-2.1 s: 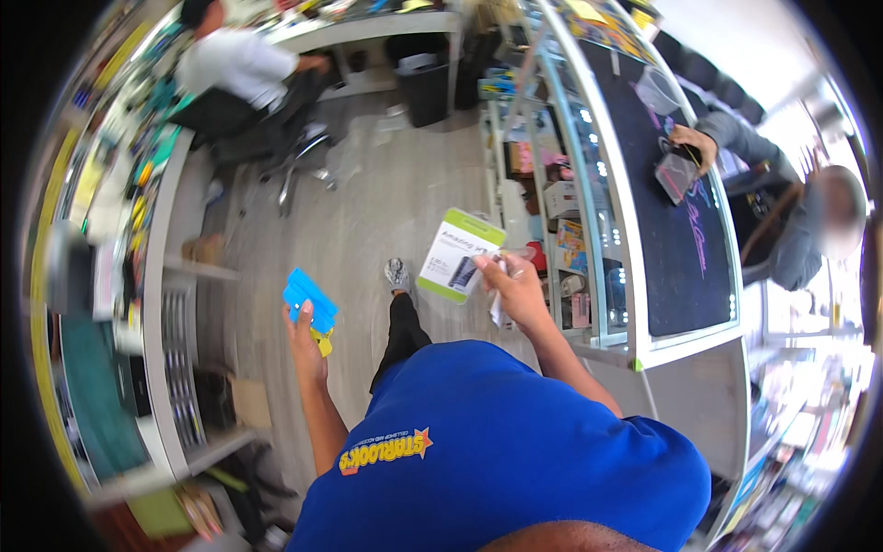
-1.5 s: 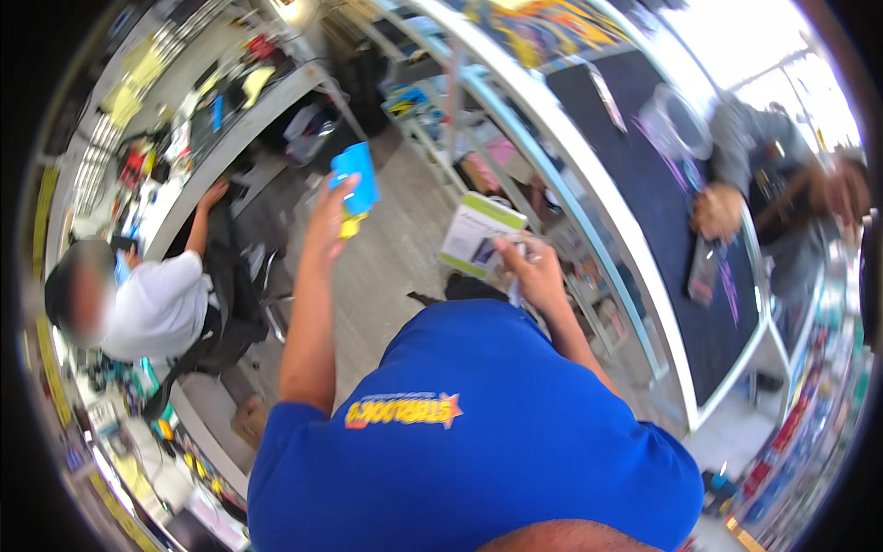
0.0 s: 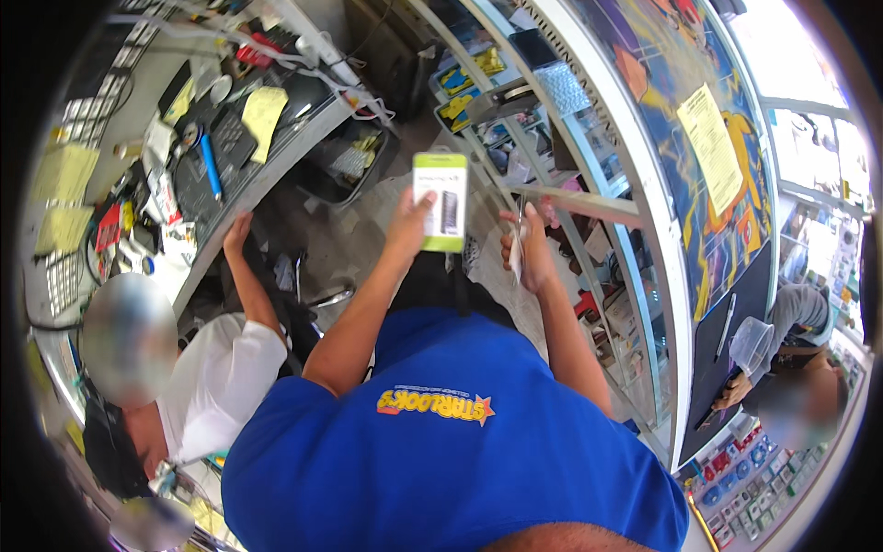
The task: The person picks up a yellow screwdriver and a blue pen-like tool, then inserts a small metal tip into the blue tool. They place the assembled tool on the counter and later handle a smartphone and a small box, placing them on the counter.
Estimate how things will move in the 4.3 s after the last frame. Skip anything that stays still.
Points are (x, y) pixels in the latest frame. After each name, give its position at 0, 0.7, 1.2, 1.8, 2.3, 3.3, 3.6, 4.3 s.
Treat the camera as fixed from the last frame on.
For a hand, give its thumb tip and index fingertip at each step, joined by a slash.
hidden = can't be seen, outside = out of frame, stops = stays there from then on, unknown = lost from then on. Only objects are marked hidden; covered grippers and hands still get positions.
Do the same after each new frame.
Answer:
green and white screen protector box: (440, 201) (400, 359) (439, 313) (691, 413) (699, 430) stops
crumpled clear plastic wrapper: (517, 248) (333, 151) hidden hidden hidden hidden hidden hidden
round clear plastic container: (751, 345) (751, 345) (751, 345) (751, 345) (750, 367) hidden hidden hidden
left hand: (434, 195)/(435, 186) (385, 357)/(386, 350) (435, 335)/(431, 313) (736, 362)/(765, 319) (729, 378)/(765, 351) (648, 325)/(654, 290) (654, 307)/(658, 290) (722, 399)/(738, 366)
right hand: (529, 210)/(501, 220) (336, 150)/(346, 148) (469, 357)/(459, 341) (698, 446)/(704, 438) (718, 456)/(724, 445) (717, 407)/(719, 393) (715, 404)/(728, 401) (721, 407)/(721, 393)

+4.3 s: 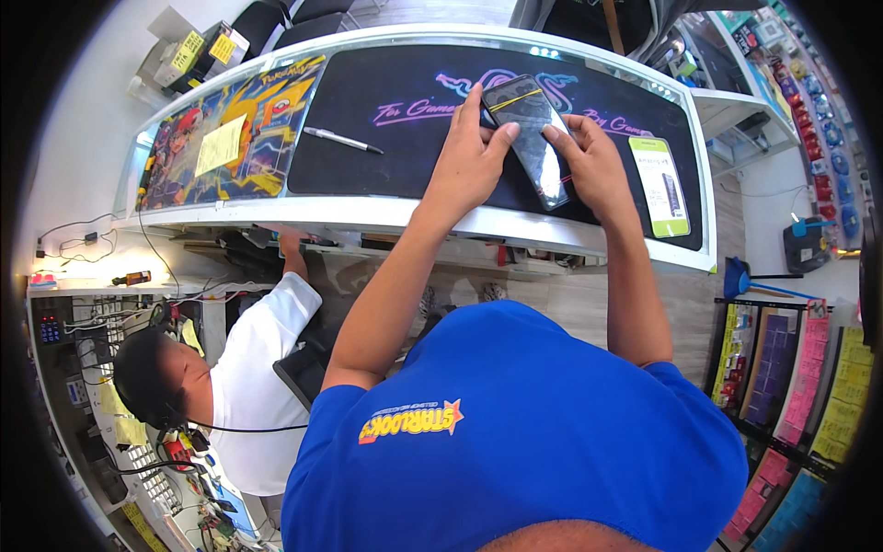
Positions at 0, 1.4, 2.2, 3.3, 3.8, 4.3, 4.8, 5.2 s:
lavender smartphone: (531, 141) (509, 99) (525, 54) (470, 59) (473, 83) (468, 97) (475, 102) (474, 83)
black phone case: (528, 144) (503, 101) (483, 87) (476, 70) stops
red rubber band: (563, 181) hidden hidden (424, 61) (457, 37) (459, 49) (412, 59) (379, 69)
yellow rubber band: (515, 99) (494, 105) (536, 66) (524, 63) (493, 127) (485, 138) (524, 127) (512, 118)
left hand: (508, 127)/(475, 93) (471, 74)/(481, 76) (463, 68)/(472, 74) (432, 36)/(433, 53) (454, 64)/(449, 40) (443, 65)/(438, 54) (363, 53)/(365, 58) (391, 68)/(377, 62)
right hand: (548, 128)/(551, 124) (487, 72)/(499, 78) (508, 90)/(510, 28) (526, 51)/(503, 49) (490, 88)/(472, 87) (481, 106)/(466, 102) (494, 91)/(477, 93) (494, 77)/(474, 74)

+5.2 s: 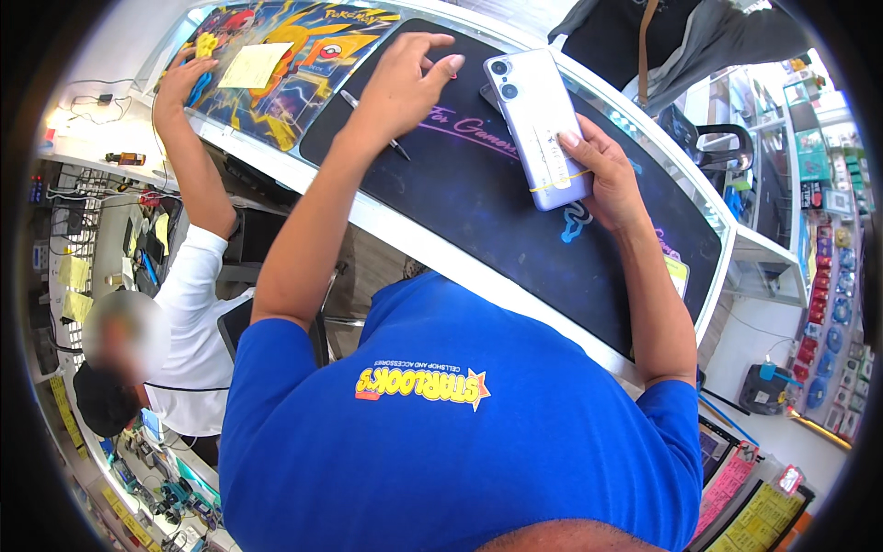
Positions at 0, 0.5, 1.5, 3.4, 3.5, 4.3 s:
lavender smartphone: (539, 130) (485, 101) (406, 92) (462, 122) (461, 122) (477, 125)
yellow rubber band: (559, 182) (493, 153) (489, 163) hidden hidden hidden
left hand: (462, 66)/(451, 50) (486, 77)/(514, 74) (368, 51)/(430, 46) (393, 74)/(493, 62) (393, 76)/(491, 62) (485, 102)/(511, 112)
right hand: (564, 134)/(545, 114) (525, 161)/(518, 137) (520, 166)/(512, 150) (518, 187)/(492, 178) (520, 193)/(493, 182) (508, 165)/(486, 168)

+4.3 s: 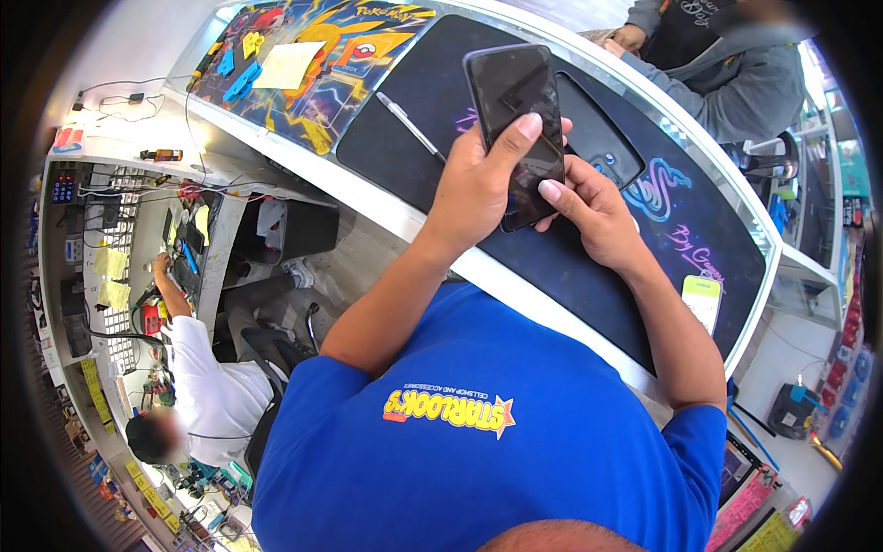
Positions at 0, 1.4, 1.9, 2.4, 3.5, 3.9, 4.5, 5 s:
lavender smartphone: (519, 135) (421, 153) (362, 206) (304, 283) (679, 420) (760, 407) (812, 362) (835, 311)
left hand: (526, 114)/(555, 122) (378, 115)/(415, 105) (326, 165)/(371, 157) (272, 266)/(307, 221) (706, 393)/(702, 407) (781, 387)/(770, 404) (823, 355)/(815, 353) (843, 309)/(835, 299)
right hand: (551, 179)/(528, 179) (547, 173)/(533, 186) (459, 140)/(462, 154) (469, 156)/(493, 194) (676, 461)/(665, 458) (713, 469)/(705, 465) (819, 399)/(815, 398) (825, 356)/(822, 358)

